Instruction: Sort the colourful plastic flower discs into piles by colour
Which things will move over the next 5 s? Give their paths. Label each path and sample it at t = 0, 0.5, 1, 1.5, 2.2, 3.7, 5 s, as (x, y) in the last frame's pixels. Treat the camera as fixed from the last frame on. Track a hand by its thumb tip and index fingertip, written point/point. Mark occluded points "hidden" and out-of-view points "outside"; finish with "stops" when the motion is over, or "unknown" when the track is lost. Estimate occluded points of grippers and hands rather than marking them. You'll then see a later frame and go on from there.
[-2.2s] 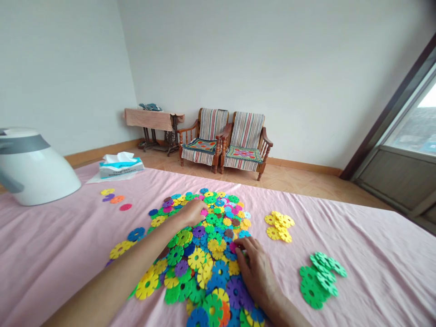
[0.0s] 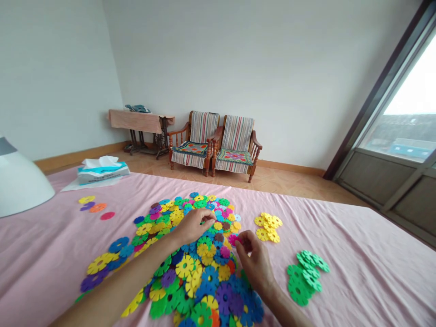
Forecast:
magenta flower disc: (232, 240) (238, 237) (239, 236) (242, 234) (242, 236) (237, 237) (220, 204)
left hand: (215, 221)/(217, 223) (234, 211)/(230, 204) (217, 242)/(216, 235) (239, 217)/(240, 217) (217, 202)/(214, 205) (207, 221)/(213, 227) (185, 241)/(190, 239)
right hand: (236, 239)/(238, 246) (240, 239)/(241, 246) (241, 238)/(241, 244) (244, 235)/(244, 241) (245, 235)/(244, 237) (240, 237)/(240, 243) (223, 202)/(223, 204)

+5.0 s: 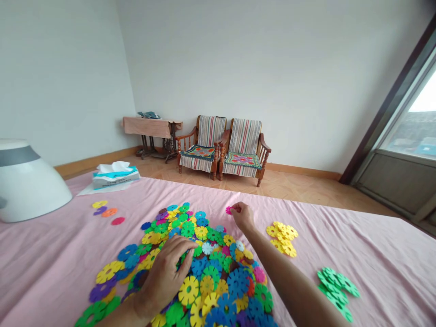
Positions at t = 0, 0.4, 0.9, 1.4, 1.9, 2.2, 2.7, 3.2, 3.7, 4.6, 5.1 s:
magenta flower disc: hidden hidden (228, 230) (226, 230) (229, 216) stops
brown flower disc: hidden hidden hidden hidden hidden hidden hidden (244, 248) (246, 247) (234, 268) (234, 268)
right hand: (232, 208)/(232, 210) (231, 206)/(229, 204) (235, 231)/(228, 228) (225, 236)/(225, 230) (233, 218)/(231, 217) (239, 221)/(236, 218) (255, 266)/(253, 258) (252, 248)/(245, 251) (252, 244)/(250, 247) (243, 274)/(239, 271) (244, 273)/(240, 267)

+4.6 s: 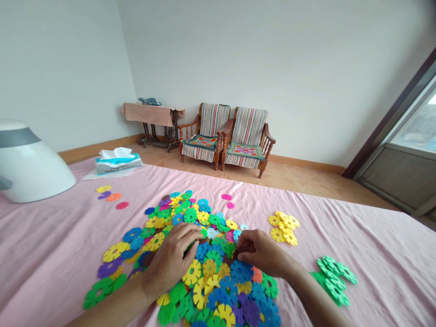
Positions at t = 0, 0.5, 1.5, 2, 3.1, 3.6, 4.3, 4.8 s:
magenta flower disc: (230, 204) (230, 204) (230, 204) (230, 204) (226, 199) (223, 198) stops
brown flower disc: (236, 253) (236, 254) (240, 245) (249, 197) stops
right hand: (243, 259)/(239, 256) (244, 258)/(241, 252) (247, 251)/(250, 250) (249, 198)/(251, 200) (234, 209)/(224, 203) (245, 241)/(241, 242) (239, 252)/(241, 251) (240, 237)/(246, 241)

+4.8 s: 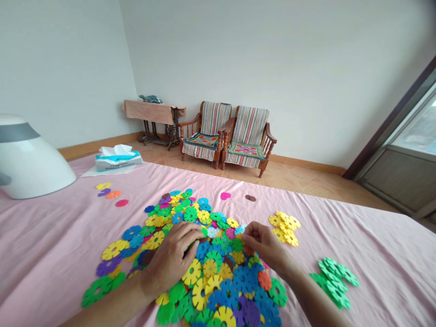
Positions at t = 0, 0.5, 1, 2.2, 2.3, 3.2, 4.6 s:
brown flower disc: (248, 249) (248, 249) (239, 242) (251, 202) stops
right hand: (241, 237)/(247, 241) (247, 238)/(244, 237) (246, 246)/(237, 242) (255, 208)/(253, 207) (253, 219)/(252, 219) (252, 242)/(254, 240) (259, 229)/(255, 224)

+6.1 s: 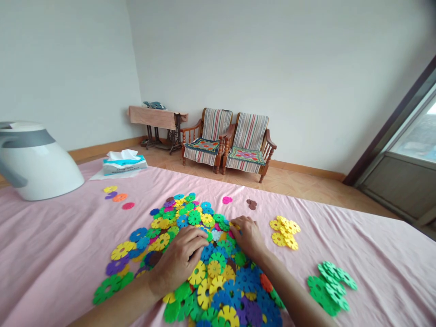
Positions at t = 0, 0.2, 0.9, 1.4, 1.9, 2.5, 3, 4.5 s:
yellow flower disc: (234, 224) (237, 221) (292, 225) hidden hidden hidden hidden hidden
left hand: (203, 245)/(211, 249) (202, 246)/(210, 249) (203, 245)/(210, 249) (200, 242)/(209, 241) (201, 231)/(208, 230) (206, 220)/(211, 221) stops
right hand: (232, 226)/(230, 229) (241, 219)/(236, 225) (298, 221)/(295, 218) (241, 233)/(238, 226) (238, 237)/(229, 234) (236, 235)/(230, 233) (223, 231)/(221, 224) (306, 267)/(300, 255)

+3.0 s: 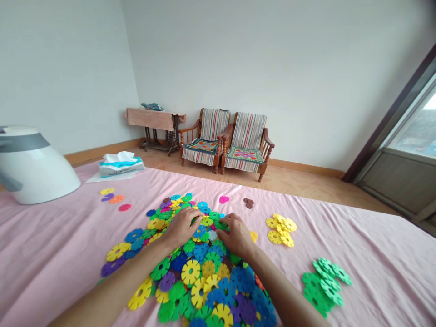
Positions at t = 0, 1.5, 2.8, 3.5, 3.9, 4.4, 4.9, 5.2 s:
pile of green flower discs: (325, 284) (315, 283) (348, 278) stops
yellow flower disc: (253, 236) (253, 236) (248, 240) (285, 222) (284, 223) (286, 226) hidden hidden
green flower disc: hidden hidden hidden hidden hidden hidden (229, 245) (263, 242)
left hand: (203, 217)/(207, 219) (202, 217)/(206, 218) (200, 210)/(203, 213) (190, 205)/(193, 208) stops
right hand: (219, 230)/(218, 223) (301, 264)/(296, 252) (242, 235)/(236, 233) (286, 220)/(285, 221) (280, 220)/(278, 217) (228, 257)/(212, 242) (235, 248)/(233, 247) (264, 241)/(269, 243)

